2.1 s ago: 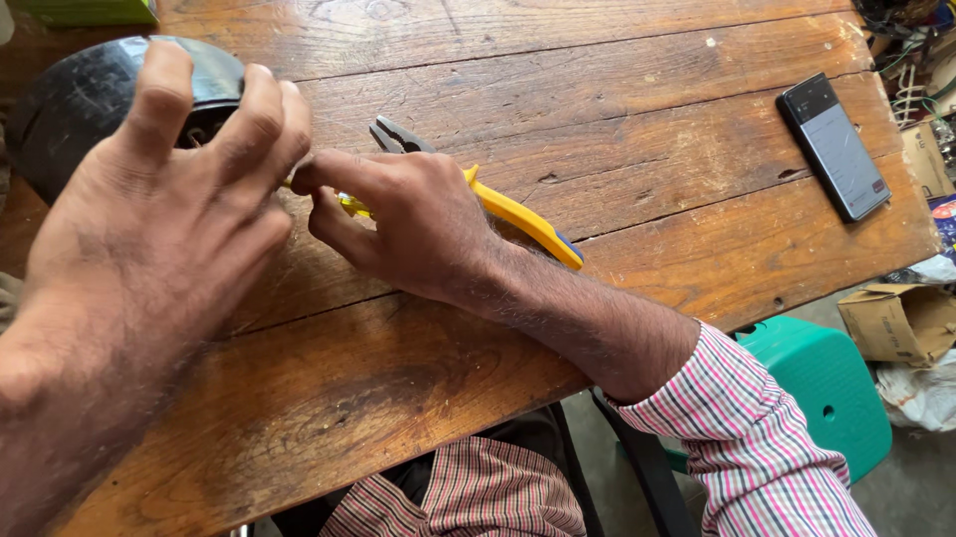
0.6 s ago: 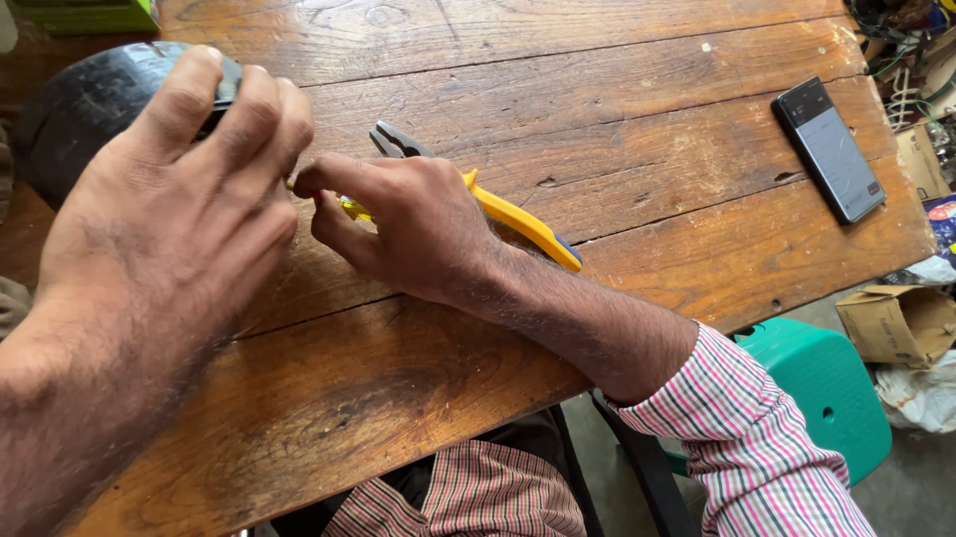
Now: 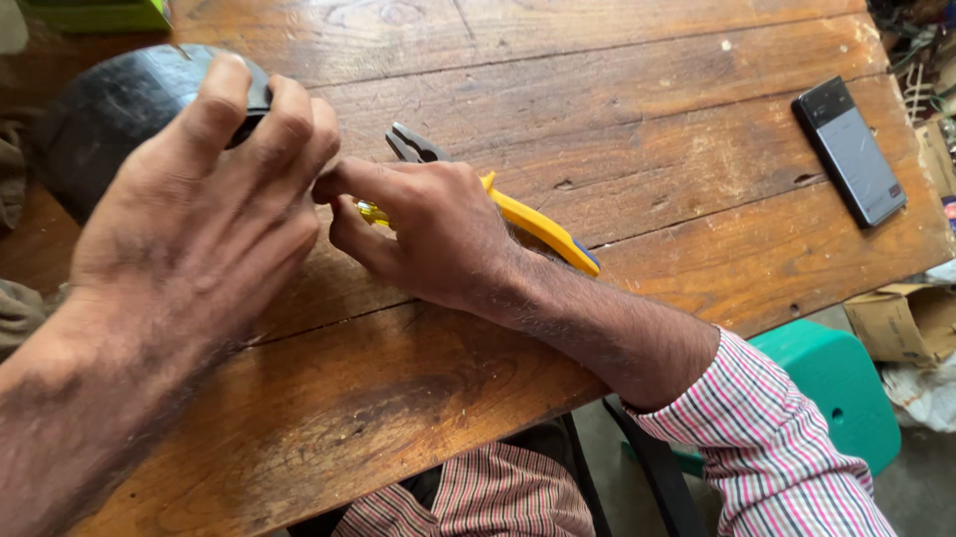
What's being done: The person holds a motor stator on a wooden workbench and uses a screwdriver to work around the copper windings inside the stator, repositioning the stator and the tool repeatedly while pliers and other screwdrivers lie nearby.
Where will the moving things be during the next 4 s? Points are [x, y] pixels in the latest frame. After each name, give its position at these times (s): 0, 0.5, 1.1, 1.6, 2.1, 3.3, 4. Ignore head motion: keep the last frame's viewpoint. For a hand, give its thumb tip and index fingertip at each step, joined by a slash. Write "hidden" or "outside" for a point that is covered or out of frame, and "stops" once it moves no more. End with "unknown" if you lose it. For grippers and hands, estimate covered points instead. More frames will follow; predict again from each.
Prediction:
dark cylindrical motor stator: [142, 127] [144, 130] [139, 127] [137, 135] [134, 131] [199, 135] [189, 123]
yellow screwdriver: [369, 210] [369, 220] [367, 213] [367, 214] [366, 212] [362, 205] [329, 196]
left hand: [239, 199]/[233, 144] [230, 202]/[227, 164] [182, 240]/[197, 186] [250, 199]/[207, 166] [201, 247]/[219, 174] [87, 59]/[65, 2] [75, 75]/[177, 179]
right hand: [331, 214]/[324, 189] [329, 221]/[320, 191] [328, 213]/[320, 191] [330, 217]/[317, 190] [333, 212]/[321, 187] [324, 206]/[317, 180] [314, 212]/[294, 173]

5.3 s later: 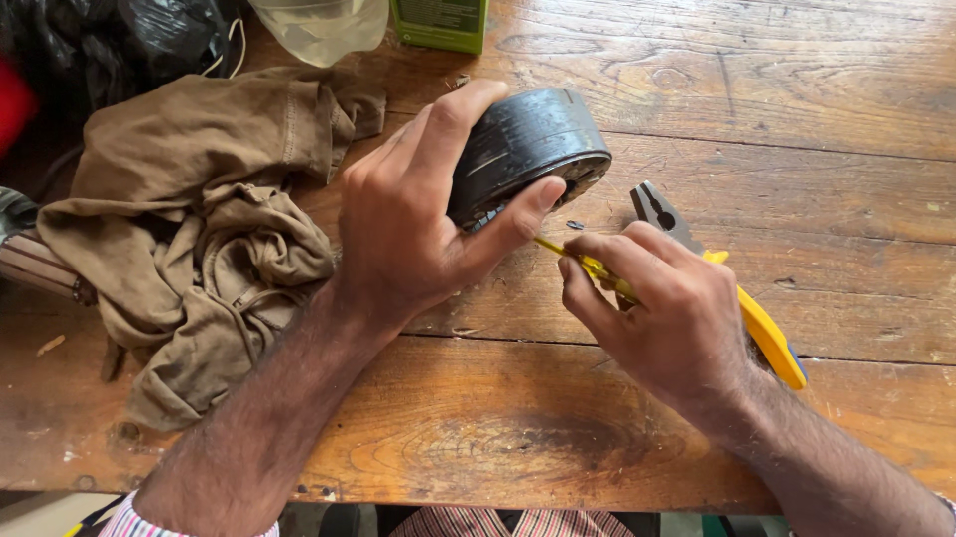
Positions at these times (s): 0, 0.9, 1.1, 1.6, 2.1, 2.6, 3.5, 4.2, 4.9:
yellow screwdriver: [589, 264] [592, 264] [592, 264] [593, 263] [593, 262] [580, 265] [559, 277] [554, 260] [569, 251]
left hand: [548, 189]/[490, 101] [560, 188]/[501, 98] [557, 188]/[498, 99] [563, 196]/[502, 100] [566, 199]/[505, 102] [566, 187]/[501, 97] [566, 190]/[495, 101] [563, 176]/[493, 99] [560, 159]/[496, 84]
right hand: [565, 271]/[571, 244] [559, 266]/[561, 240] [562, 269]/[557, 243] [560, 263]/[556, 240] [562, 261]/[563, 242] [567, 282]/[561, 235] [578, 307]/[558, 234] [560, 288]/[549, 227] [559, 254]/[539, 236]

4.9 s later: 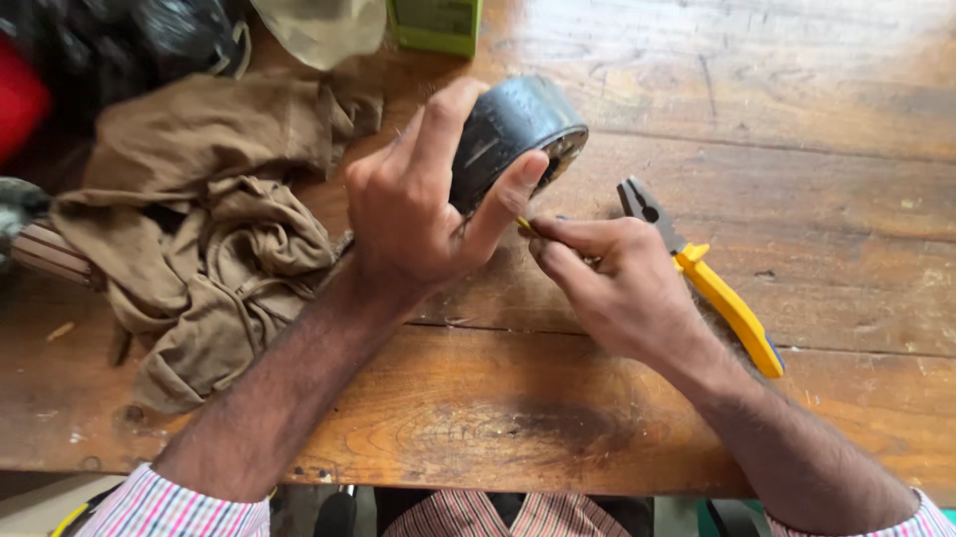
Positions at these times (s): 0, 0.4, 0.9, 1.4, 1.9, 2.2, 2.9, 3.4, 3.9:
yellow screwdriver: [556, 246] [543, 253] [544, 253] [563, 240] [598, 237] [597, 239] [591, 236] [542, 263] [542, 263]
left hand: [538, 152]/[479, 84] [520, 167]/[465, 102] [523, 171]/[466, 97] [542, 170]/[484, 69] [520, 205]/[539, 98] [508, 204]/[539, 102] [518, 198]/[532, 99] [508, 150]/[475, 101] [509, 149]/[469, 93]
right hand: [543, 246]/[525, 230] [550, 238]/[513, 247] [537, 248]/[521, 225] [563, 237]/[534, 236] [596, 238]/[590, 220] [591, 238]/[587, 219] [585, 237]/[582, 219] [543, 257]/[540, 229] [550, 238]/[543, 223]

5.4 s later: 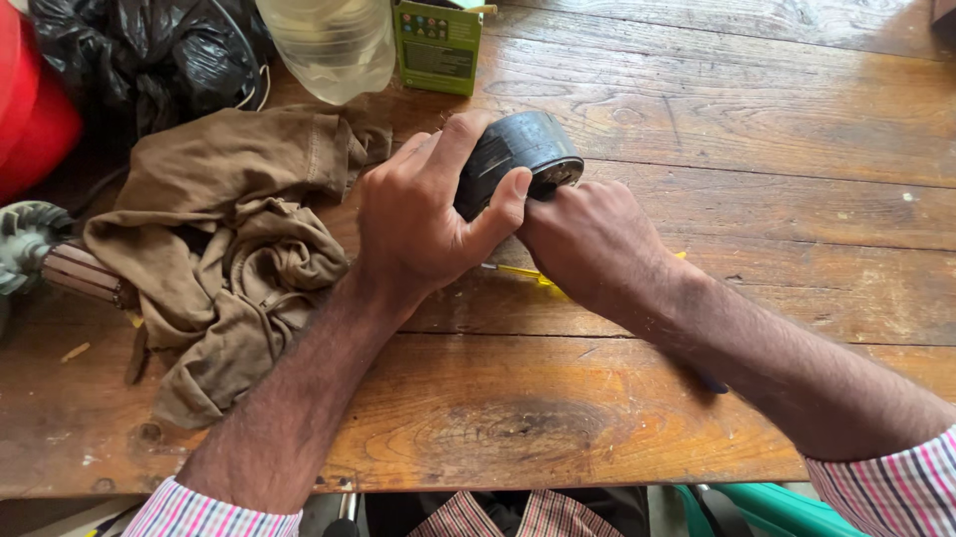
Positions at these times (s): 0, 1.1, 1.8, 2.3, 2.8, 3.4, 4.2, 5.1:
yellow screwdriver: [536, 276] [536, 276] [560, 267] [556, 268] [551, 267] [560, 282] hidden hidden
left hand: [521, 169]/[489, 126] [517, 170]/[495, 151] [520, 169]/[480, 123] [521, 176]/[484, 133] [527, 172]/[483, 129] [523, 173]/[488, 127] stops
right hand: [542, 231]/[553, 235] [531, 238]/[528, 222] [554, 276]/[551, 248] [547, 279]/[549, 248] [534, 264]/[538, 258] [562, 280]/[563, 285] [518, 236]/[528, 224] [511, 242]/[525, 213]

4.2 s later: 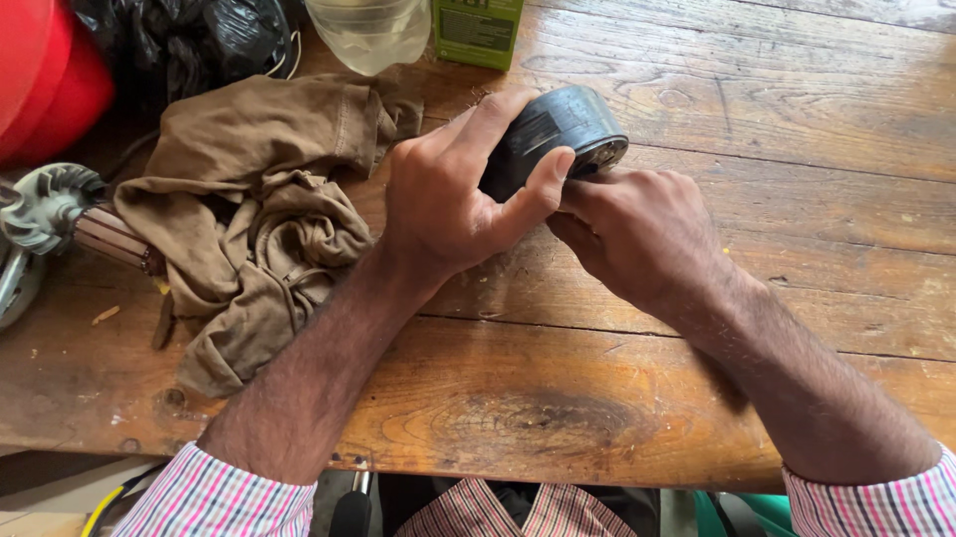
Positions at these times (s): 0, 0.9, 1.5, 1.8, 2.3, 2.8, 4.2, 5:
right hand: [551, 222]/[562, 210] [543, 228]/[559, 198] [537, 225]/[544, 192] [556, 225]/[563, 200] [572, 199]/[578, 202] [557, 212]/[569, 194] [553, 210]/[568, 195] [527, 224]/[550, 199]

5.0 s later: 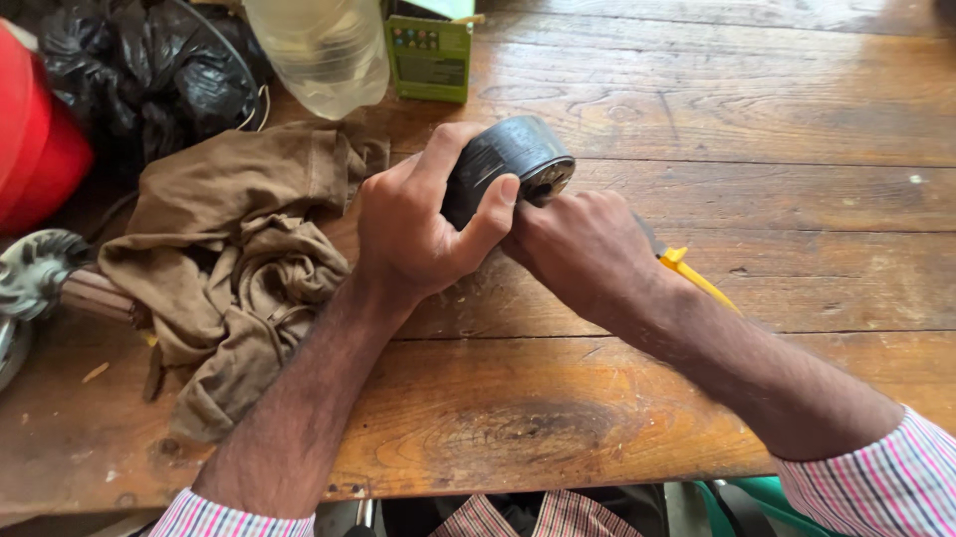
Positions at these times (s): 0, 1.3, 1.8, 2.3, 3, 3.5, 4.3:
yellow screwdriver: hidden [574, 263] [573, 245] [542, 326] stops
yellow-handled pliers: [669, 272] [669, 272] [669, 272] [669, 272] [616, 290] [584, 245] [544, 260]
left hand: [511, 176]/[486, 130] [507, 189]/[480, 107] [497, 187]/[465, 195] [503, 184]/[477, 187] [504, 184]/[484, 197] [508, 182]/[493, 192] [495, 192]/[472, 202]
right hand: [499, 241]/[518, 215] [538, 265]/[539, 238] [549, 252]/[545, 232] [644, 312]/[698, 272] [646, 352]/[625, 320] [630, 295]/[604, 249] [579, 297]/[568, 281]

